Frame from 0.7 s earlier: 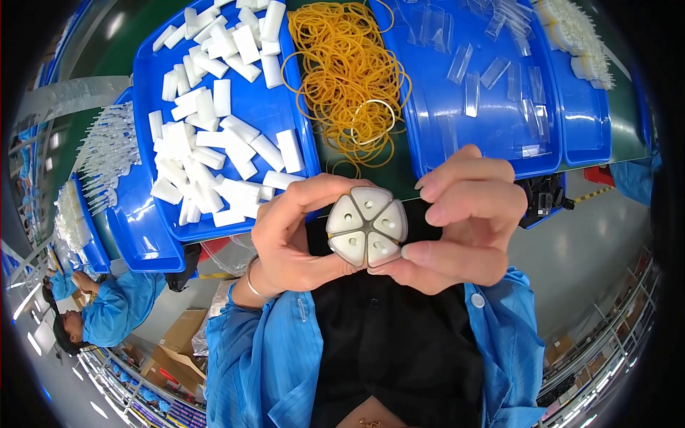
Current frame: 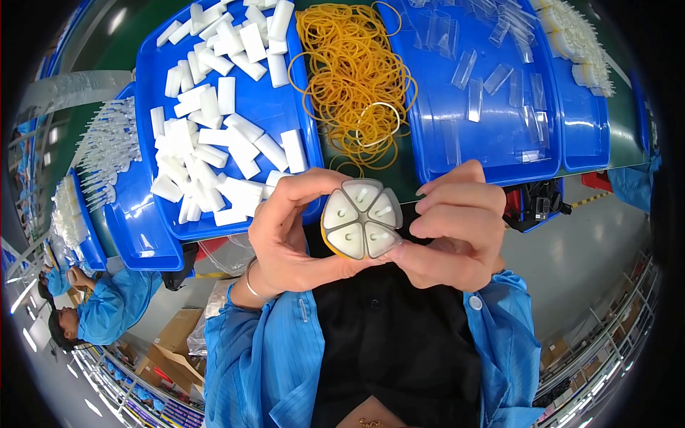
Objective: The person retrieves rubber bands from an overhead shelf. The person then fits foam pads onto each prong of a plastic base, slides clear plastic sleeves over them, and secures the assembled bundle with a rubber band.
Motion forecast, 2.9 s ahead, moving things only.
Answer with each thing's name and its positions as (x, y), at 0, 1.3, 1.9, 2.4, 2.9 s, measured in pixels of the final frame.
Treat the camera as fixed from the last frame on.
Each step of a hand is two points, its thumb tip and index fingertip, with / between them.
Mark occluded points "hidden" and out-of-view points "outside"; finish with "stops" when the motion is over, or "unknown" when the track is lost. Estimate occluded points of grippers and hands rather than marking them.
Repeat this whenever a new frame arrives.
banded bundle of foam-padded prongs: (362, 220) (334, 237) (339, 270) (334, 278) (336, 276)
left hand: (375, 262)/(346, 185) (374, 279)/(371, 228) (377, 283)/(372, 247) (372, 284)/(363, 252) (357, 281)/(352, 250)
right hand: (387, 248)/(395, 247) (375, 259)/(369, 253) (375, 269)/(382, 252) (367, 270)/(376, 260) (358, 311)/(371, 275)

